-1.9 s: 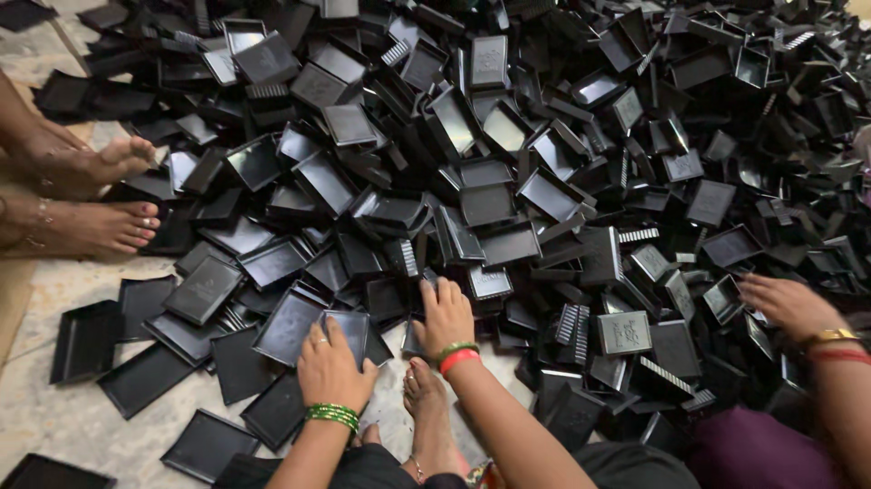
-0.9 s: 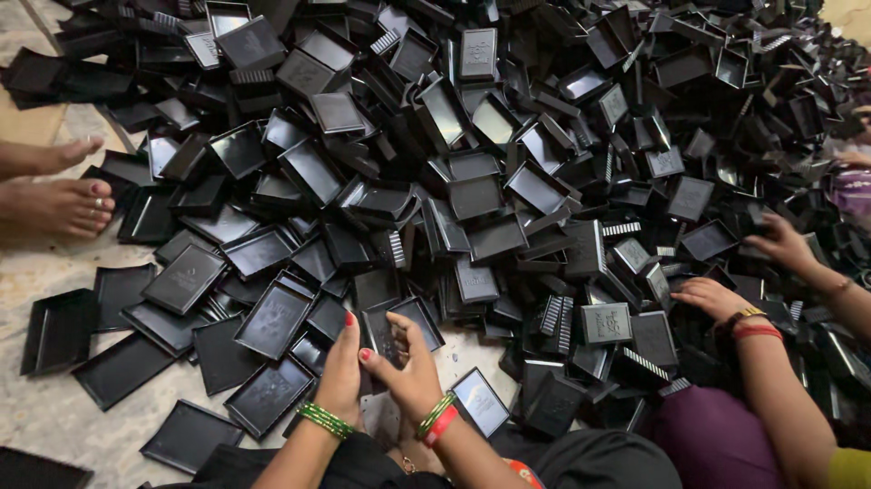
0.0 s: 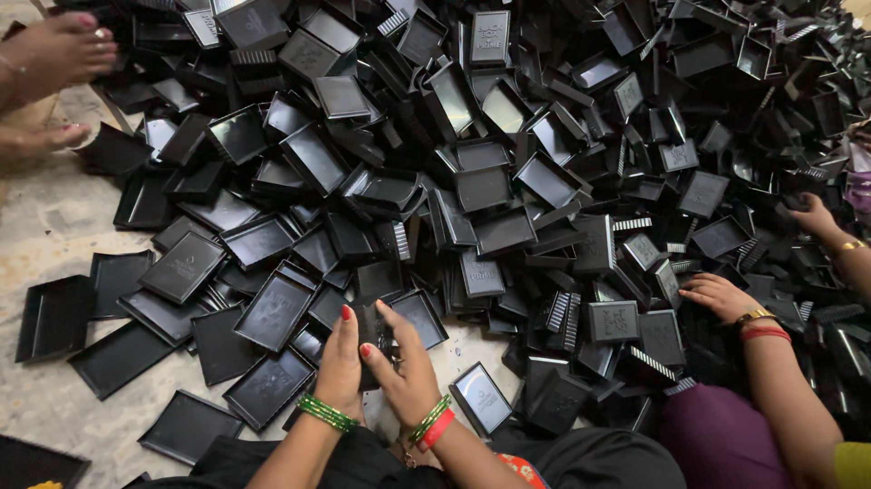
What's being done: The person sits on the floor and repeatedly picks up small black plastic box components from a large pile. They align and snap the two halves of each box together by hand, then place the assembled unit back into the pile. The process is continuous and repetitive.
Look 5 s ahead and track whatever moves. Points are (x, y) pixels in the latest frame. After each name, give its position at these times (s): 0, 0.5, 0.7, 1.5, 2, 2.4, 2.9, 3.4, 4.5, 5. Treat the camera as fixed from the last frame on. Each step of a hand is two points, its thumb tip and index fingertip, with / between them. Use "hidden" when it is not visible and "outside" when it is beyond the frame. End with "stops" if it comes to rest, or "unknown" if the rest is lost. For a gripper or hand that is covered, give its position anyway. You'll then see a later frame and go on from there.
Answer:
black plastic box lid: (370, 333) (399, 363) (422, 380) (466, 421) (466, 421) (466, 421) (466, 421) (466, 421) hidden hidden
ribbed black plastic box base: (384, 340) (399, 365) (422, 383) (466, 423) (466, 423) (466, 423) (466, 423) (466, 423) hidden hidden
black plastic box lid: hidden (363, 331) (363, 331) (371, 334) (369, 324) (359, 315) (384, 353) (392, 382) (437, 427) (464, 421)
ribbed black plastic box base: (419, 319) (419, 319) (419, 319) (419, 319) (435, 303) (401, 299) (414, 316) (407, 388) (448, 429) (464, 426)
left hand: (342, 311)/(373, 310) (382, 330)/(369, 346) (415, 357)/(393, 361) (368, 361)/(355, 298) (389, 348)/(371, 296) (388, 331)/(367, 292) (373, 309)/(380, 292) (361, 328)/(373, 327) (425, 390)/(408, 379) (353, 336)/(329, 287)
right hand: (364, 350)/(379, 304) (397, 363)/(395, 346) (426, 379)/(419, 364) (436, 336)/(460, 318) (453, 295)/(459, 285) (425, 310)/(428, 297) (411, 348)/(424, 306) (383, 393)/(405, 335) (442, 438)/(445, 419) (466, 391)/(481, 365)

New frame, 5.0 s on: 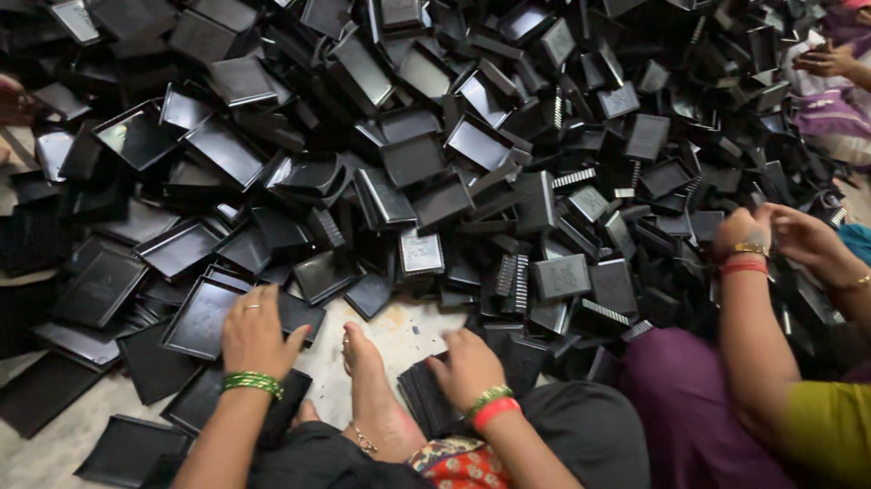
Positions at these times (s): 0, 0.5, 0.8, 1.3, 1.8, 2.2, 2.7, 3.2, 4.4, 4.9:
black plastic box lid: (299, 315) (307, 270) (278, 265) (302, 350) (295, 393) (291, 379) (352, 365) (438, 394) (425, 393) (425, 393)
ribbed black plastic box base: hidden hidden (349, 262) (320, 323) (326, 362) (305, 372) (356, 370) (438, 399) (424, 397) (424, 397)
black plastic box lid: hidden hidden hidden hidden hidden hidden hidden hidden (245, 302) (316, 343)
ribbed black plastic box base: hidden hidden hidden hidden hidden hidden hidden hidden (360, 244) (328, 335)
left hand: (306, 327)/(271, 281) (332, 305)/(304, 263) (325, 287)/(286, 258) (278, 319)/(300, 317) (283, 348)/(314, 336) (272, 347)/(310, 331) (352, 367)/(350, 360) (392, 374)/(364, 347) (232, 311)/(209, 281) (285, 318)/(312, 306)
right hand: (428, 364)/(442, 337) (329, 310)/(355, 254) (347, 288)/(339, 257) (359, 326)/(354, 284) (338, 367)/(336, 324) (317, 384)/(317, 327) (362, 379)/(377, 326) (451, 365)/(469, 362) (330, 260)/(377, 212) (310, 354)/(318, 290)

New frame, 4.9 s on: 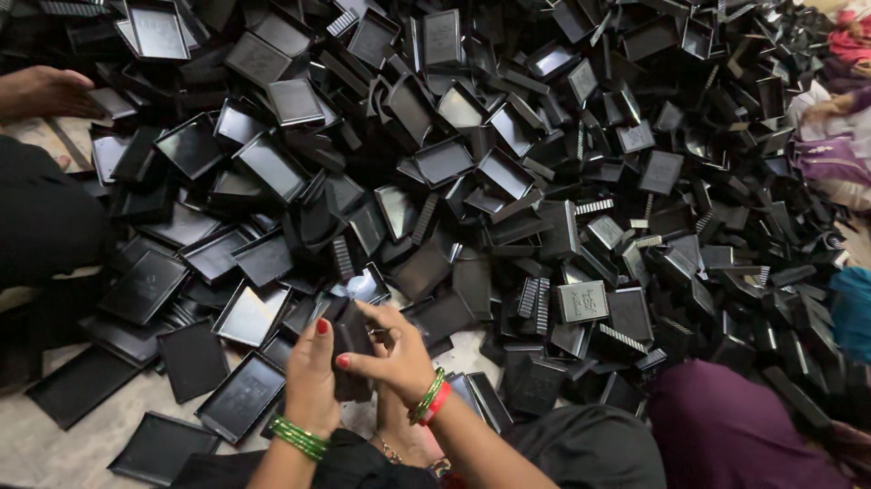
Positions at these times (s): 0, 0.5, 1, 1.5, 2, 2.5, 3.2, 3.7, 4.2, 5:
assembled black plastic box: hidden hidden hidden hidden hidden hidden (405, 378) (274, 369) hidden hidden
black plastic box lid: (346, 353) (353, 360) (449, 410) (448, 407) (446, 404) (456, 404) (427, 434) (264, 478) hidden hidden
ribbed black plastic box base: (358, 346) (361, 357) (451, 415) (450, 413) (449, 410) (456, 409) (427, 439) (269, 481) hidden hidden
left hand: (318, 327)/(341, 317) (336, 341)/(358, 337) (451, 410)/(428, 404) (450, 395)/(414, 386) (456, 384)/(403, 383) (438, 359)/(447, 379) (431, 415)/(393, 367) (266, 467)/(249, 357) unknown
right hand: (344, 364)/(351, 303) (355, 335)/(368, 308) (458, 383)/(470, 383) (461, 386)/(466, 351) (489, 388)/(519, 340) (448, 404)/(437, 393) (430, 435)/(414, 403) (391, 484)/(343, 352) (425, 340)/(405, 289) (462, 388)/(454, 345)

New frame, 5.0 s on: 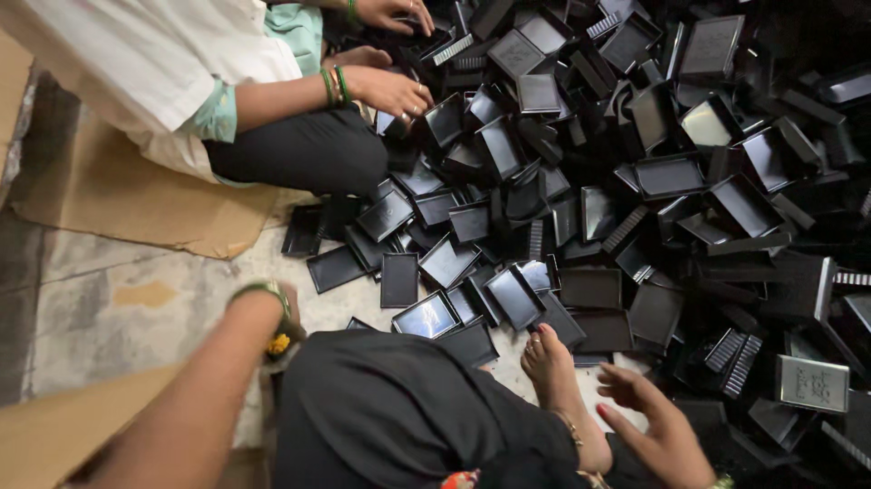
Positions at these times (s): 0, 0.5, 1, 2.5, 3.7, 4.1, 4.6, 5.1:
small yellow flower: (278, 345) (284, 309) (291, 274) hidden hidden hidden hidden hidden
shallow black plastic tray: (282, 340) (276, 321) (272, 330) stops
black plastic box lid: hidden hidden hidden (486, 298) (486, 298) (495, 282) (492, 303) (500, 296)
left hand: (298, 295)/(268, 275) (299, 330)/(247, 322) (280, 286)/(273, 282) (500, 339)/(489, 330) (497, 339)/(486, 331) (512, 285)/(496, 278) (490, 290)/(475, 283) (484, 256)/(500, 271)
right hand: (603, 412)/(607, 368) (582, 398)/(585, 358) (586, 413)/(587, 375) (552, 320)/(539, 313) (555, 327)/(542, 320) (616, 287)/(610, 273) (502, 245)/(517, 210) (509, 333)/(511, 323)

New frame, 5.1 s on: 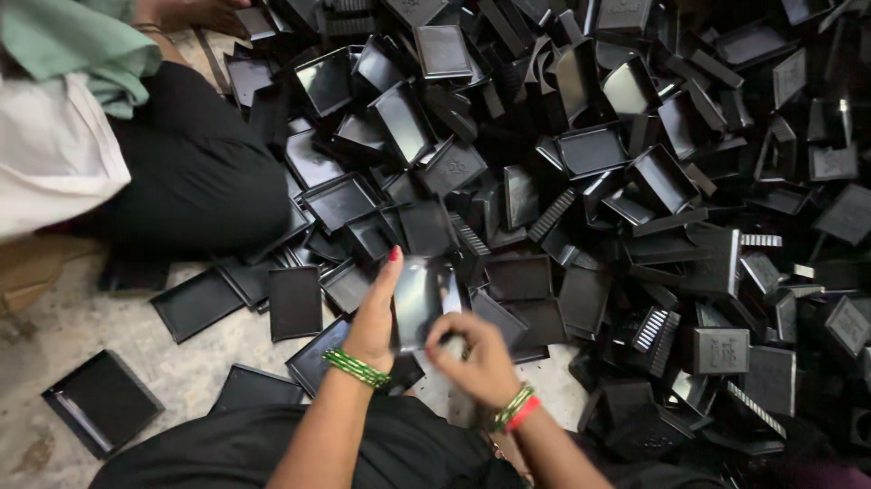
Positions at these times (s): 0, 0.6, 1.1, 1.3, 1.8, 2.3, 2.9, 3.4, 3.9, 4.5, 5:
black plastic box lid: (422, 302) (396, 311) (468, 365) (487, 392) (503, 400) (498, 387) (513, 409) (509, 410) (509, 410) hidden hidden
ribbed black plastic box base: (493, 323) (489, 261) (481, 364) (509, 394) (522, 400) (517, 388) (514, 413) (510, 414) (510, 414) hidden hidden
black plastic box lid: hidden hidden hidden hidden (549, 343) (549, 343) (549, 343) (549, 343) (507, 348) (551, 358) (553, 368)
ribbed black plastic box base: hidden hidden hidden hidden hidden (528, 324) (528, 324) (521, 317) (572, 335) (523, 348) (515, 357)
left hand: (399, 258)/(419, 269) (379, 261)/(414, 278) (458, 332)/(479, 337) (479, 349)/(498, 352) (509, 358)/(503, 345) (487, 348)/(472, 340) (484, 333)/(445, 305) (426, 314)/(395, 279) (463, 325)/(468, 316) (486, 348)/(471, 310) (492, 368)/(482, 337)
right hand: (437, 346)/(439, 335) (496, 276)/(504, 254) (461, 390)/(482, 345) (504, 405)/(503, 358) (524, 411)/(519, 364) (527, 394)/(500, 372) (517, 392)/(530, 397) (522, 315)/(558, 314) (602, 308)/(587, 295) (554, 317)/(526, 293) (536, 327)/(516, 295)

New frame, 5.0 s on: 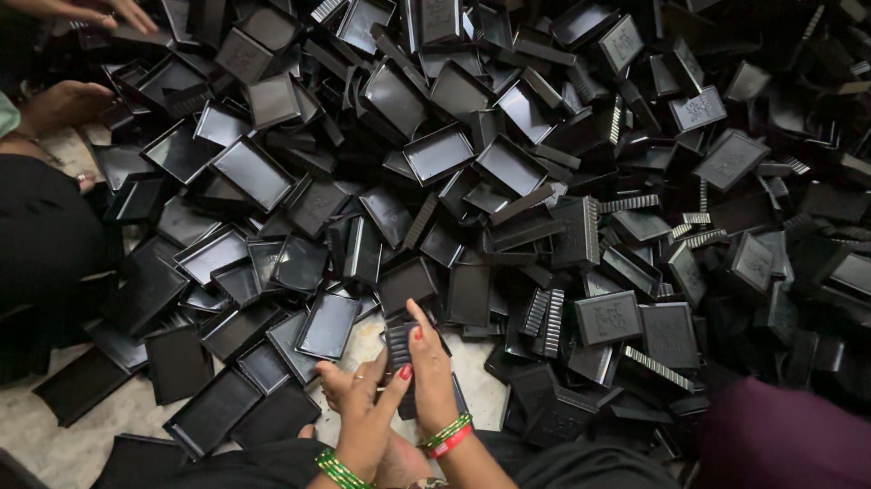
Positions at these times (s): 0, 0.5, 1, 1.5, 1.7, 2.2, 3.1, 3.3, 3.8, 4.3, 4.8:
black plastic box lid: (392, 364) (398, 375) (413, 383) (439, 428) (432, 441) (432, 441) hidden hidden hidden hidden hidden
ribbed black plastic box base: (403, 361) (408, 370) (422, 379) (441, 431) (432, 445) (432, 445) hidden hidden hidden hidden hidden
black plastic box lid: hidden hidden hidden hidden hidden (339, 242) (363, 363) (374, 365) (392, 376) (440, 434) (439, 438)
ribbed black plastic box base: hidden hidden (416, 340) (416, 340) (416, 340) (418, 345) (403, 362) (387, 368) (399, 377) (442, 439) (440, 444)
left hand: (402, 377)/(395, 349) (404, 388)/(396, 355) (412, 386)/(407, 381) (435, 418)/(412, 405) (391, 355)/(361, 338) (361, 285)/(337, 239) (377, 357)/(369, 333) (370, 352)/(376, 336) (372, 356)/(375, 351) (441, 412)/(406, 399) (360, 333)/(314, 296)
right hand: (415, 328)/(403, 302) (410, 348)/(405, 312) (423, 336)/(426, 327) (421, 388)/(459, 387) (423, 361)/(455, 351) (423, 336)/(431, 320) (404, 340)/(398, 305) (390, 351)/(391, 312) (413, 354)/(394, 350) (449, 393)/(461, 396) (452, 306)/(490, 316)

